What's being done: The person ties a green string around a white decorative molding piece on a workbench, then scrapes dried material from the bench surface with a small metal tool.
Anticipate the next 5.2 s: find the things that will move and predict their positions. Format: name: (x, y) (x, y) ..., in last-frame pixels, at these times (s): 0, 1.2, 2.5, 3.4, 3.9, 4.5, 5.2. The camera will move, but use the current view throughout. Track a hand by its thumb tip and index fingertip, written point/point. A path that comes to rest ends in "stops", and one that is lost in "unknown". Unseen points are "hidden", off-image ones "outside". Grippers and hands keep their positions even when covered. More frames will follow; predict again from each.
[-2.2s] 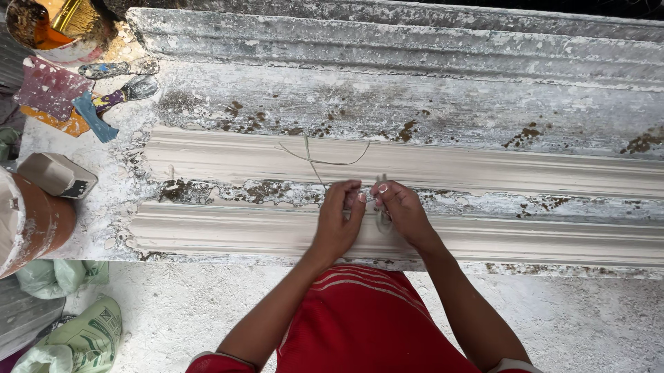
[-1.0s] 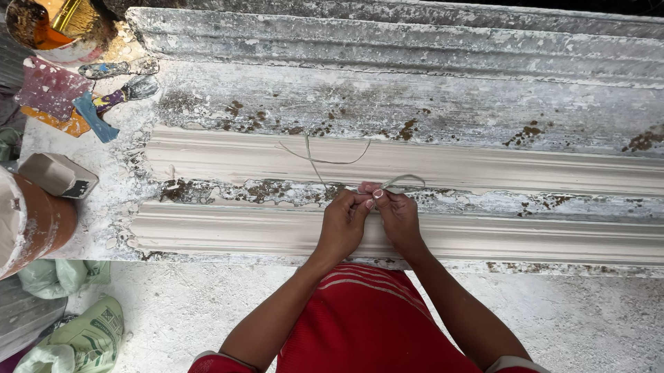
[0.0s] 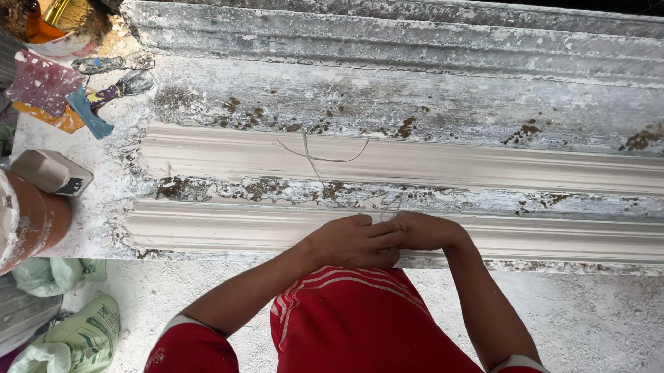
green string: (388, 217) (378, 214) (365, 198) (379, 203) (385, 195) (387, 222) (387, 195)
left hand: (382, 253)/(388, 252) (373, 207)/(373, 208) (358, 199)/(363, 197) (376, 208)/(379, 202) (374, 208)/(377, 200) (369, 221)/(361, 237) (353, 205)/(366, 206)
right hand: (383, 246)/(386, 250) (381, 216)/(387, 213) (366, 205)/(365, 193) (385, 199)/(385, 198) (404, 188)/(399, 184) (411, 222)/(409, 234) (411, 187)/(405, 188)

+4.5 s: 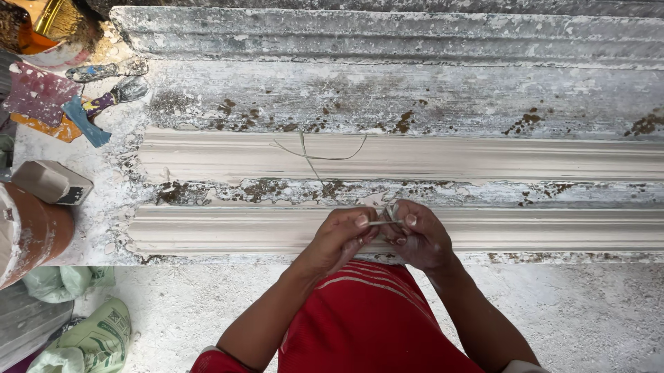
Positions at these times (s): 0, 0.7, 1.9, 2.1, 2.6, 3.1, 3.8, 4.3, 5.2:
green string: (387, 219) (383, 194) (444, 184) (436, 188) (465, 197) (442, 197) (451, 203) (403, 205) (400, 192)
left hand: (368, 219)/(361, 235) (351, 203)/(364, 204) (425, 202)/(419, 203) (414, 177)/(407, 179) (442, 209)/(451, 217) (413, 173)/(404, 180) (433, 217)/(433, 219) (377, 181)/(370, 184) (386, 194)/(381, 193)
right hand: (411, 218)/(410, 230) (410, 183)/(404, 183) (444, 164)/(444, 167) (441, 183)/(442, 185) (452, 177)/(452, 178) (436, 210)/(444, 210) (448, 185)/(451, 186) (408, 210)/(412, 209) (399, 198)/(394, 192)

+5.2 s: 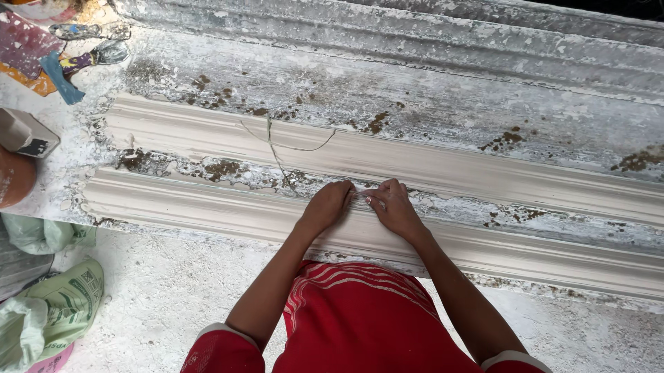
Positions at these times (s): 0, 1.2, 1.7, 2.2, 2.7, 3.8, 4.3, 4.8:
green string: (361, 193) (399, 163) stops
green string: (292, 147) (385, 185) (379, 177) (388, 178) (384, 194) (382, 172) (380, 174) (373, 181)
left hand: (355, 194)/(350, 192) (380, 194)/(382, 189) (367, 191)/(369, 182) (377, 191)/(380, 189) (371, 187)/(369, 178) (362, 188)/(367, 186) (373, 202)/(372, 197) (375, 217)/(383, 205)
right hand: (368, 200)/(365, 194) (383, 173)/(371, 175) (396, 169)/(381, 177) (393, 171)/(370, 170) (387, 178)/(375, 186) (363, 193)/(354, 190) (377, 188)/(371, 183) (379, 203)/(376, 208)

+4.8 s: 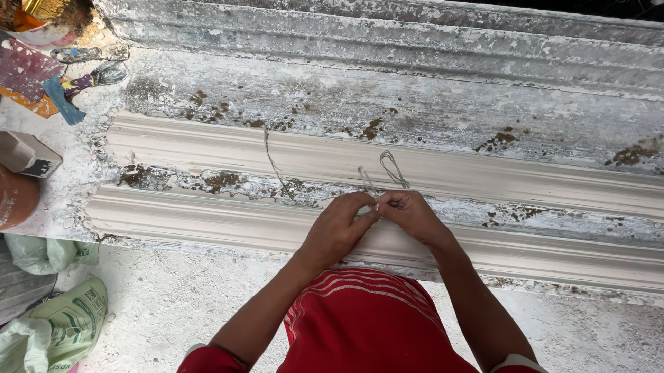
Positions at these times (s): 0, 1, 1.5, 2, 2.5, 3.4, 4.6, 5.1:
green string: (368, 186) (365, 214) (373, 209) (383, 208) (369, 198) (373, 196) (383, 198) (381, 211)
left hand: (372, 222)/(380, 209) (363, 201)/(366, 207) (369, 201)/(368, 201) (379, 212)/(383, 204) (366, 208)/(372, 204) (369, 202)/(374, 203) (369, 208)/(376, 204) (367, 213)/(367, 224)
right hand: (377, 208)/(374, 213) (373, 206)/(374, 204) (372, 209)/(378, 203) (383, 206)/(390, 204) (375, 204)/(371, 199) (376, 204)/(377, 199) (378, 213)/(377, 188) (390, 212)/(385, 218)

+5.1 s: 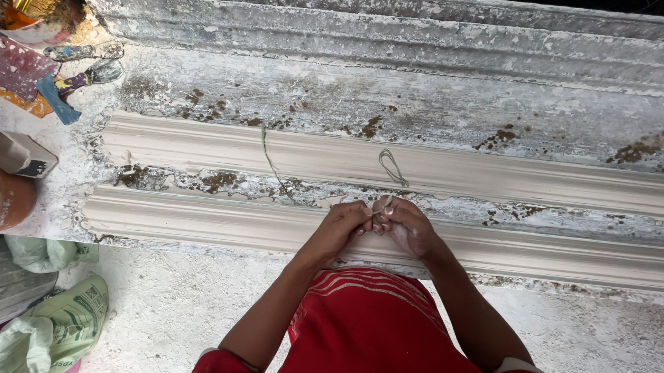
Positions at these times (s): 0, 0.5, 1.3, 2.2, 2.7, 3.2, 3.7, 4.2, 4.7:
green string: (380, 210) (369, 208) (365, 210) (390, 219) (361, 197) (385, 216) (363, 193) (390, 166) (387, 167)
green string: (272, 168) (272, 168) (272, 168) (272, 168) (272, 168) (272, 168) (272, 168) (272, 168) (266, 138)
left hand: (366, 212)/(366, 223) (364, 217)/(372, 217) (357, 196)/(364, 189) (378, 225)/(375, 224) (353, 177)/(348, 170) (381, 233)/(385, 233) (352, 170)/(346, 163) (374, 153)/(374, 158) (275, 152)/(270, 144)
right hand: (389, 211)/(384, 217) (383, 206)/(374, 206) (380, 227)/(386, 232) (410, 206)/(411, 208) (387, 214)/(392, 215) (403, 199)/(405, 199) (383, 209)/(387, 210) (403, 181)/(402, 181) (404, 179)/(413, 176)

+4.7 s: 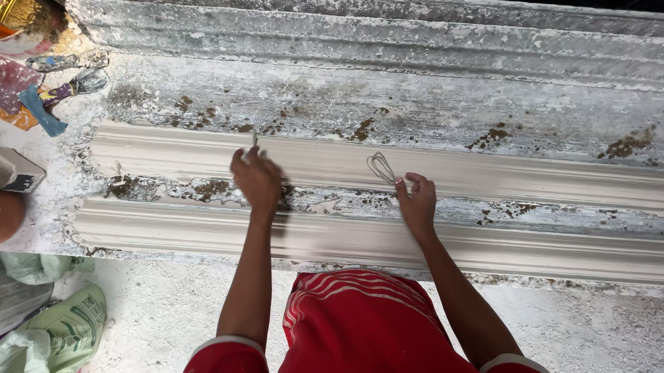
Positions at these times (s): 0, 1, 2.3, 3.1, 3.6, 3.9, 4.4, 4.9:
green string: (255, 145) (357, 198) (306, 208) (293, 203) (272, 203) (304, 178) (312, 176) (307, 211)
left hand: (267, 157)/(262, 149) (351, 211)/(349, 201) (323, 211)/(336, 214) (297, 217)/(313, 203) (280, 207)/(284, 202) (303, 199)/(308, 196) (316, 212)/(319, 206) (324, 241)/(327, 239)
right hand: (397, 179)/(407, 176) (378, 181)/(364, 181) (343, 185)/(326, 188) (320, 206)/(321, 216) (339, 191)/(331, 179) (314, 198)/(305, 188) (330, 193)/(324, 189) (332, 226)/(328, 231)

